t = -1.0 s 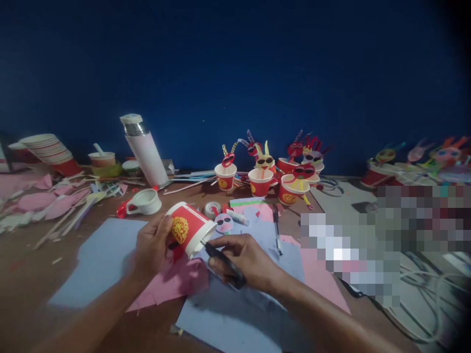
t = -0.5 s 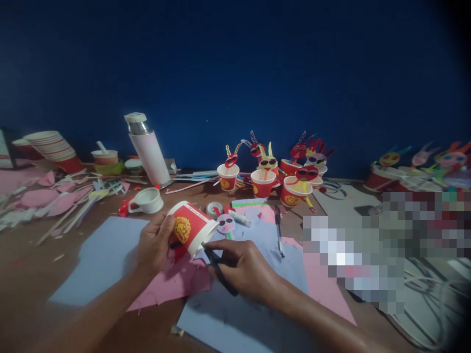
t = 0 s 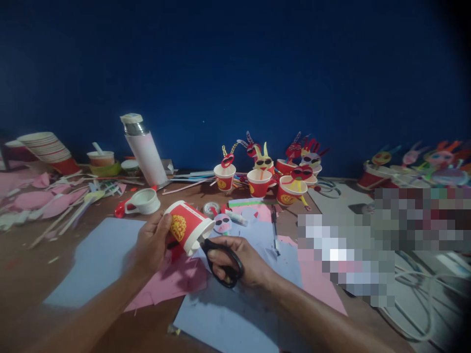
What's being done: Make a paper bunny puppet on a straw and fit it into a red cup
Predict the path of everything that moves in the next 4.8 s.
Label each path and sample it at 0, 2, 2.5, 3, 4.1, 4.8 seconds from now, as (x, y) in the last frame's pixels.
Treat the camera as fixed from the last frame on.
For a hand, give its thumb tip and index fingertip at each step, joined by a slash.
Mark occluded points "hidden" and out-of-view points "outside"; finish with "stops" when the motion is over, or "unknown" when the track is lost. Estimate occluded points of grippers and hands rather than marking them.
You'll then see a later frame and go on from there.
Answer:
red paper cup: (188, 227) (171, 219) (192, 236) hidden (183, 220) (192, 227)
black-handled scissors: (216, 255) (226, 242) (227, 222) (231, 218) (229, 246) (225, 250)
left hand: (171, 214)/(176, 214) (163, 211)/(170, 205) (182, 220)/(193, 215) unknown
right hand: (206, 253)/(200, 256) (225, 254)/(211, 235) (216, 234)/(217, 214) (228, 231)/(224, 211) (227, 261)/(217, 248) (228, 262)/(215, 253)

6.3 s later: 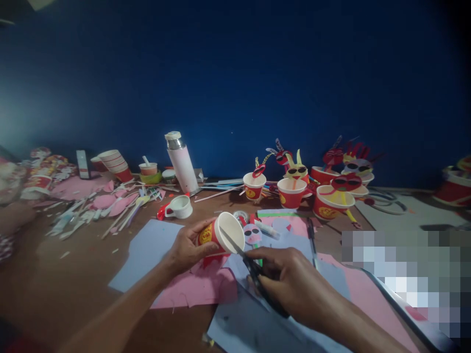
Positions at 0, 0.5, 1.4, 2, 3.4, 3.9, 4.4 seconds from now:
black-handled scissors: (252, 268) (250, 267) (252, 263) (256, 259) (247, 264) (255, 262) (247, 265)
right hand: (257, 277)/(245, 270) (257, 276)/(244, 269) (248, 271)/(239, 256) (268, 266)/(250, 256) (256, 274)/(241, 262) (241, 271)/(234, 255) (255, 276)/(241, 262)

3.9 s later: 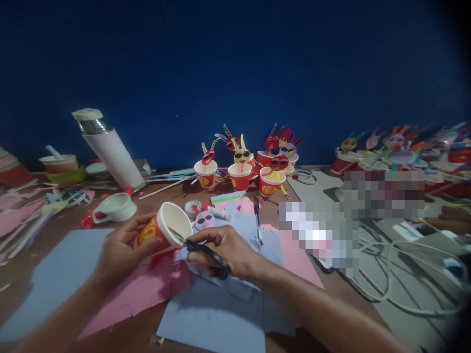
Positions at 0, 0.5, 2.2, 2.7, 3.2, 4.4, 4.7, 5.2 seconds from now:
black-handled scissors: (200, 251) (194, 256) (200, 249) (192, 259) (195, 257) (199, 256) (196, 257) (192, 249)
right hand: (182, 265)/(178, 250) (201, 264)/(188, 255) (183, 260)/(178, 248) (198, 267)/(190, 259) (193, 264)/(184, 253) (194, 263)/(184, 252) (198, 263)/(184, 253) (201, 257)/(181, 243)

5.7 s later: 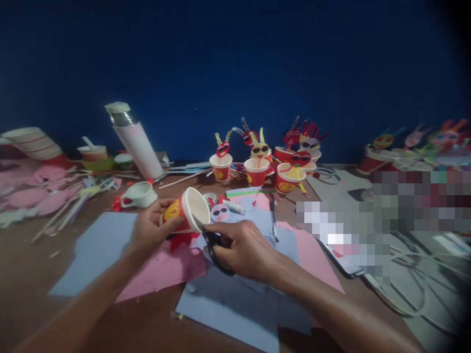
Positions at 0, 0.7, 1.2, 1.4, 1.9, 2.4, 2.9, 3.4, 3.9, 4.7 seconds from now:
black-handled scissors: (210, 241) (209, 243) (218, 236) (215, 240) (210, 246) (212, 247) (221, 237) (212, 247) (214, 241) (214, 238)
right hand: (219, 248)/(201, 240) (213, 250)/(201, 242) (203, 244)/(198, 231) (204, 245)/(199, 233) (213, 250)/(203, 244) (215, 251)/(203, 246) (207, 237)/(205, 237) (215, 249)/(205, 244) (214, 245)/(204, 236) (218, 244)/(203, 228)

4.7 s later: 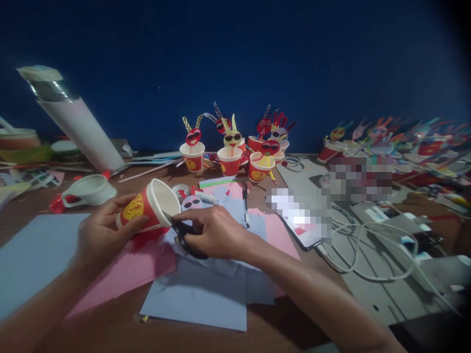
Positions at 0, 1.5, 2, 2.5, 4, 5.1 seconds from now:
red paper cup: (151, 208) (148, 207) hidden hidden (161, 269) (135, 217)
black-handled scissors: (183, 232) (206, 173) (183, 201) (186, 200) (166, 218) (176, 234)
left hand: (150, 214)/(139, 199) (139, 215)/(127, 197) unknown
right hand: (186, 238)/(170, 223) (195, 181)/(194, 169) (162, 220)/(171, 196) (168, 213)/(174, 195) (182, 233)/(160, 215) (168, 246)/(162, 232)

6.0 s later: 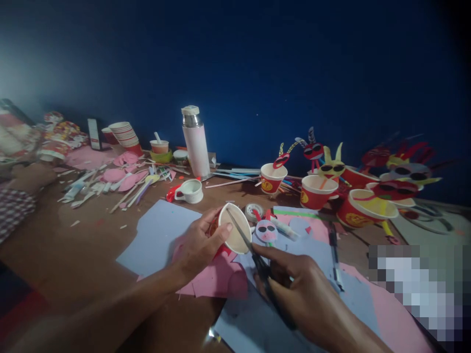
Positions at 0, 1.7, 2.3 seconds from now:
black-handled scissors: (260, 265) (256, 255) (257, 259)
right hand: (261, 273)/(247, 248) (253, 268)/(243, 239) (252, 271)/(241, 242)

